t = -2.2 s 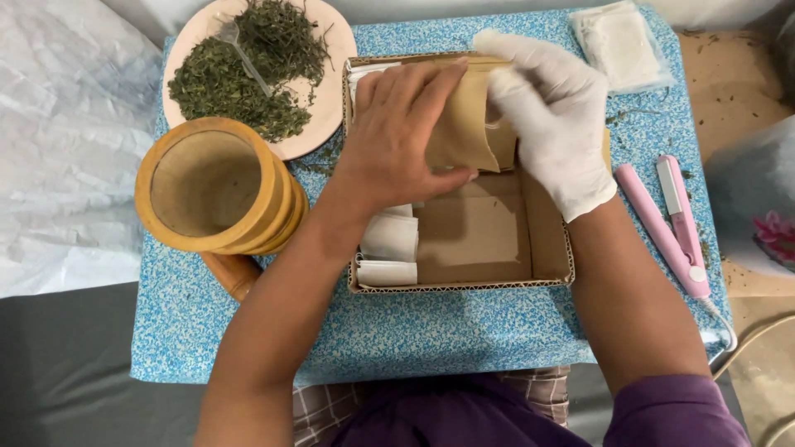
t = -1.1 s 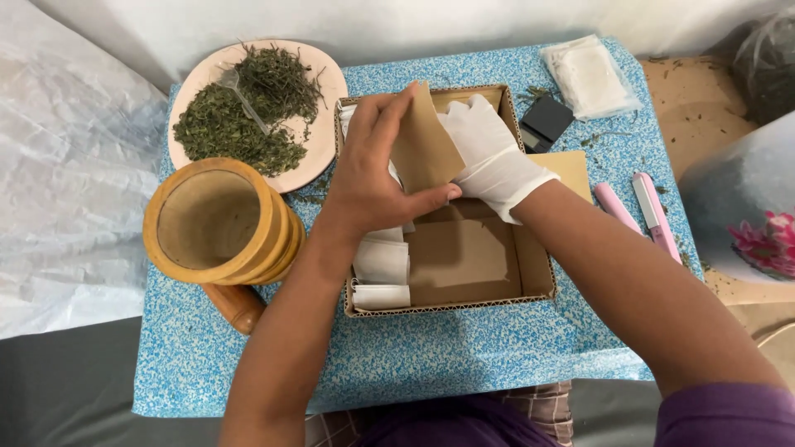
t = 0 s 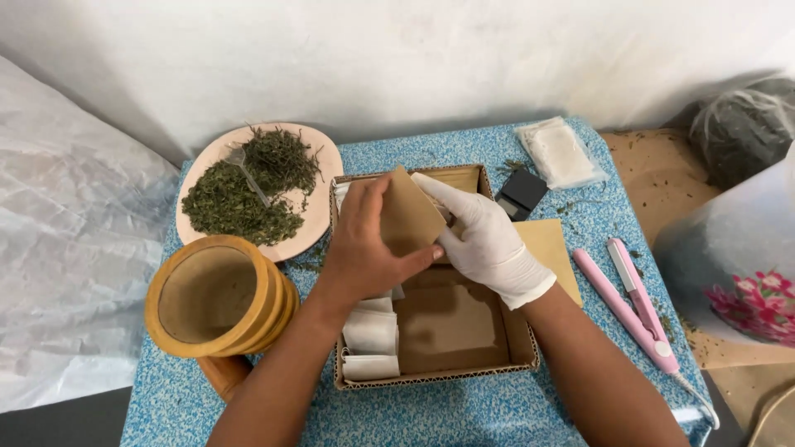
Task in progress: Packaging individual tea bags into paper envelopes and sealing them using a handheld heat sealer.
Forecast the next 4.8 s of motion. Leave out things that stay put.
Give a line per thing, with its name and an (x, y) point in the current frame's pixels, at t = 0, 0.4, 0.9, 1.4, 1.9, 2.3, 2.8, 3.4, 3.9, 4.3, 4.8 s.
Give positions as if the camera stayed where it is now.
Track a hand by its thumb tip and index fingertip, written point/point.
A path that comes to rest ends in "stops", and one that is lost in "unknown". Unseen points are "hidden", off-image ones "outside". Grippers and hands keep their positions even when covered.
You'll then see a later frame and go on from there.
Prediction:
brown paper envelope: (407, 215) (398, 210) (400, 209) (404, 211) (411, 208) (414, 209) (414, 207) (417, 220) (417, 229) (416, 232) (418, 216)
left hand: (442, 261)/(390, 175) (433, 247)/(379, 172) (435, 247)/(379, 170) (438, 251)/(387, 171) (425, 247)/(397, 164) (414, 233)/(411, 167) (424, 226)/(443, 201) (413, 244)/(417, 208) (409, 243)/(423, 215) (411, 247)/(435, 208) (413, 239)/(407, 187)
right hand: (435, 230)/(412, 184) (432, 230)/(414, 222) (436, 237)/(429, 240) (447, 227)/(419, 182) (434, 220)/(437, 173) (434, 216)/(442, 173) (440, 213)/(444, 182) (429, 231)/(437, 180) (421, 235)/(425, 179) (433, 233)/(441, 170) (444, 213)/(469, 155)

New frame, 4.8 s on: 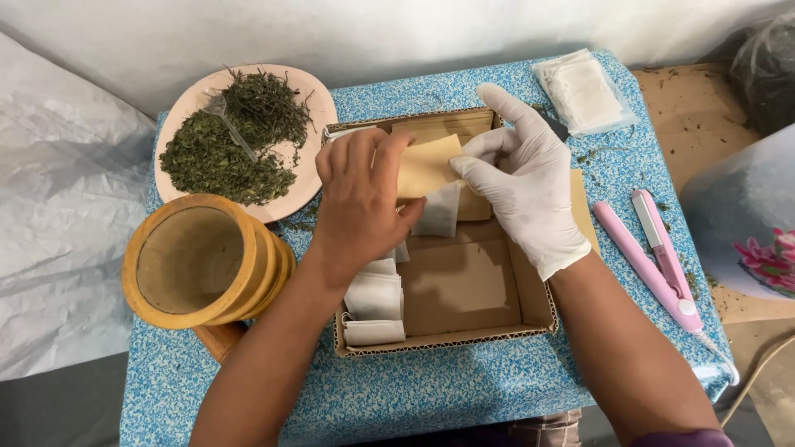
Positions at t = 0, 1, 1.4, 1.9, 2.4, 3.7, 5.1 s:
brown paper envelope: (422, 168) (431, 146) (424, 157) (427, 159) (416, 158) (427, 177) (425, 179)
left hand: (417, 194)/(410, 133) (389, 230)/(404, 123) (411, 184)/(406, 106) (444, 194)/(405, 118) (439, 193)/(393, 121) (434, 200)/(436, 139) (452, 219)/(424, 126)
right hand: (453, 163)/(484, 91) (464, 147)/(497, 92) (465, 144)/(493, 95) (463, 156)/(483, 96) (451, 182)/(474, 87) (463, 180)/(453, 116) (460, 180)/(475, 82)

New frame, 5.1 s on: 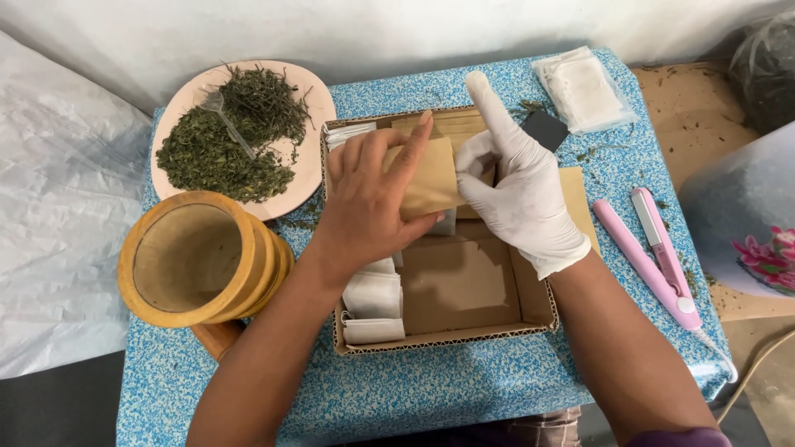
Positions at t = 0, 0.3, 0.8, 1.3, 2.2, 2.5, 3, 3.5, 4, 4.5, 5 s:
brown paper envelope: (426, 176) (424, 168) (429, 160) (431, 160) (435, 155) (440, 157) (438, 156) (435, 153) (434, 151) (426, 152) (443, 167)
left hand: (453, 217)/(425, 124) (446, 208)/(419, 117) (428, 198)/(411, 112) (440, 204)/(415, 118) (449, 209)/(411, 118) (453, 217)/(415, 119) (450, 213)/(406, 115) (436, 201)/(402, 117) (435, 203)/(400, 115) (438, 194)/(406, 113) (458, 225)/(431, 125)
right hand: (461, 178)/(477, 78) (449, 190)/(469, 84) (469, 153)/(495, 84) (460, 160)/(482, 91) (453, 169)/(482, 82) (462, 163)/(473, 92) (459, 160)/(486, 83) (462, 163)/(496, 70) (467, 158)/(502, 73) (463, 168)/(485, 79) (492, 173)/(530, 54)

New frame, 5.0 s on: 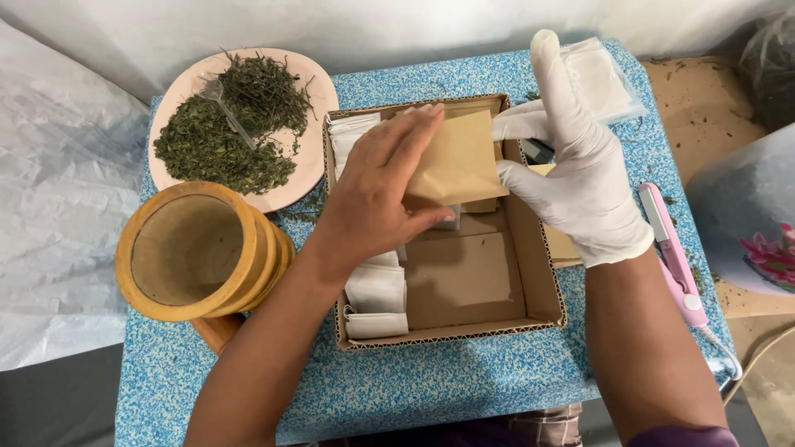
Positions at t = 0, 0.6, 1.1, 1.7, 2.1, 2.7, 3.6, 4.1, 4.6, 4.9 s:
brown paper envelope: (451, 159) (453, 166) (438, 165) (426, 160) (423, 162) (420, 171) (418, 175) (414, 170) (418, 177) (422, 190)
left hand: (464, 219)/(439, 116) (459, 232)/(439, 123) (463, 216)/(420, 127) (458, 199)/(412, 113) (460, 211)/(409, 109) (464, 211)/(419, 131) (462, 228)/(411, 120) (456, 211)/(411, 123) (461, 229)/(417, 120) (458, 229)/(424, 168)
right hand: (500, 166)/(546, 41) (501, 168)/(529, 54) (466, 154)/(425, 117) (439, 196)/(415, 94) (445, 167)/(417, 89) (430, 182)/(402, 98) (445, 164)/(407, 94) (439, 172)/(400, 97) (440, 184)/(411, 86) (459, 171)/(434, 77)

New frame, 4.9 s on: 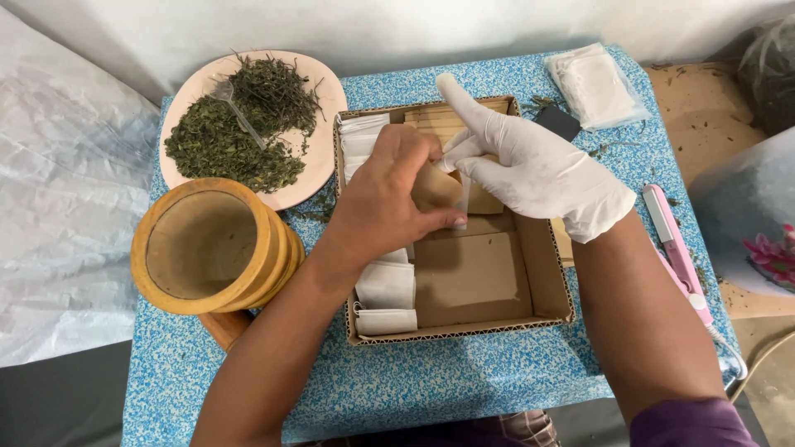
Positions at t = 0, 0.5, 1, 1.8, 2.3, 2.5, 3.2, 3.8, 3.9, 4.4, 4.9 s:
white filled tea bag: (461, 206) (461, 206) (461, 206) (459, 214) (463, 179) (459, 135) (462, 115) (460, 116) (461, 118) (449, 132) (451, 132)
left hand: (470, 225)/(438, 164) (465, 212)/(425, 181) (464, 214)/(431, 158) (453, 214)/(428, 170) (456, 210)/(422, 173) (450, 208)/(424, 171) (451, 212)/(425, 158) (453, 212)/(421, 149) (455, 213)/(423, 148) (460, 221)/(420, 138) (462, 223)/(423, 128)
right hand: (471, 167)/(447, 77) (448, 181)/(428, 69) (453, 186)/(433, 71) (471, 177)/(476, 166) (472, 162)/(470, 163) (484, 141)/(487, 137) (466, 129)/(470, 111) (460, 152)/(469, 117) (461, 153)/(467, 120) (459, 164)/(464, 92) (452, 164)/(502, 49)

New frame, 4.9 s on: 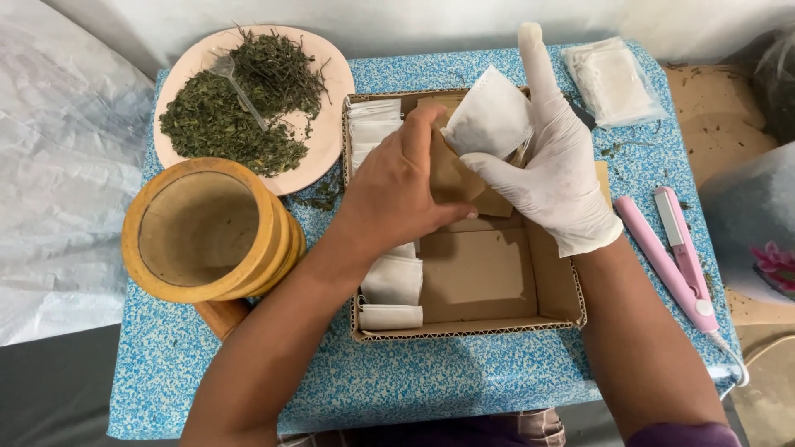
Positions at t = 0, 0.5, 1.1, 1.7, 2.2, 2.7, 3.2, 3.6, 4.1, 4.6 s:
white filled tea bag: (488, 118) (507, 123) (504, 123) (481, 125) (480, 121) (493, 147) (493, 150) (485, 153) stops
left hand: (475, 217)/(442, 115) (436, 139)/(441, 132) (446, 157)/(442, 141) (471, 218)/(443, 126) (470, 209)/(441, 119) (473, 230)/(450, 122) (481, 225)/(460, 117) (478, 229)/(455, 120) (473, 221)/(448, 128) (480, 220)/(449, 118)
right hand: (471, 154)/(533, 33) (479, 152)/(557, 27) (489, 155)/(543, 37) (467, 169)/(518, 45) (457, 165)/(525, 38) (485, 148)/(541, 33) (497, 138)/(544, 41) (477, 141)/(533, 48) (474, 142)/(531, 48) (479, 167)/(507, 66)

